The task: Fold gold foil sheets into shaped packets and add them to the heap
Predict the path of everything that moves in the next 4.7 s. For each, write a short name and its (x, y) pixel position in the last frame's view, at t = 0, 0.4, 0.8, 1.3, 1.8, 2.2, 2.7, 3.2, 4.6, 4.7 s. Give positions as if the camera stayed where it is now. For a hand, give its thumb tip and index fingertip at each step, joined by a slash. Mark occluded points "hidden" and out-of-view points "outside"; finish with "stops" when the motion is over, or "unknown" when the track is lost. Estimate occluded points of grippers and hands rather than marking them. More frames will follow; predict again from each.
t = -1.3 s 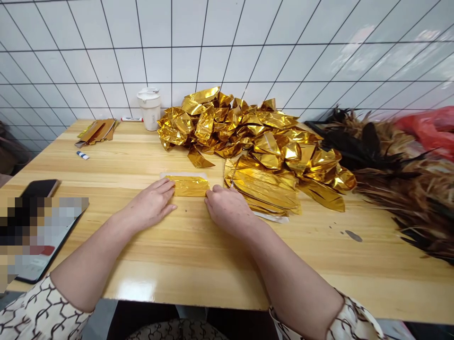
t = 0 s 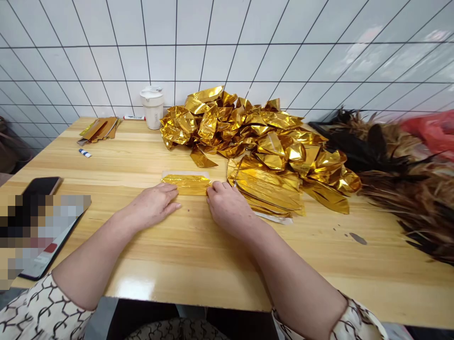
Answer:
left hand: (181, 203)/(176, 202) (191, 218)/(192, 201) (188, 216)/(192, 202) (174, 201)/(163, 213) (188, 214)/(187, 196) (189, 214)/(189, 198) (177, 196)/(173, 199) (167, 189)/(170, 186) (164, 187)/(171, 178) (164, 187)/(170, 186)
right hand: (208, 197)/(208, 196) (207, 198)/(205, 196) (200, 204)/(194, 202) (213, 200)/(216, 205) (213, 199)/(215, 204) (192, 202)/(186, 191) (207, 192)/(209, 194) (206, 186)/(206, 174) (210, 190)/(205, 191) (211, 191)/(203, 192)

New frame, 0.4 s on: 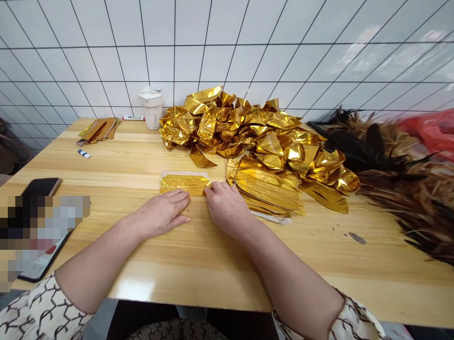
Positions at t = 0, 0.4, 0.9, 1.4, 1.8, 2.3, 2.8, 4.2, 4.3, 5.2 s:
left hand: (190, 218)/(191, 201) (188, 216)/(192, 202) (174, 201)/(162, 214) (188, 214)/(187, 197) (189, 214)/(188, 199) (176, 196)/(172, 200) (166, 189)/(169, 187) (163, 187)/(170, 178) (163, 187)/(169, 186) (182, 203)/(186, 202)
right hand: (206, 198)/(204, 196) (199, 204)/(194, 202) (213, 200)/(215, 206) (212, 199)/(214, 204) (191, 202)/(185, 191) (206, 192)/(208, 194) (205, 187)/(206, 175) (209, 190)/(204, 192) (210, 191)/(203, 192) (208, 198)/(204, 200)

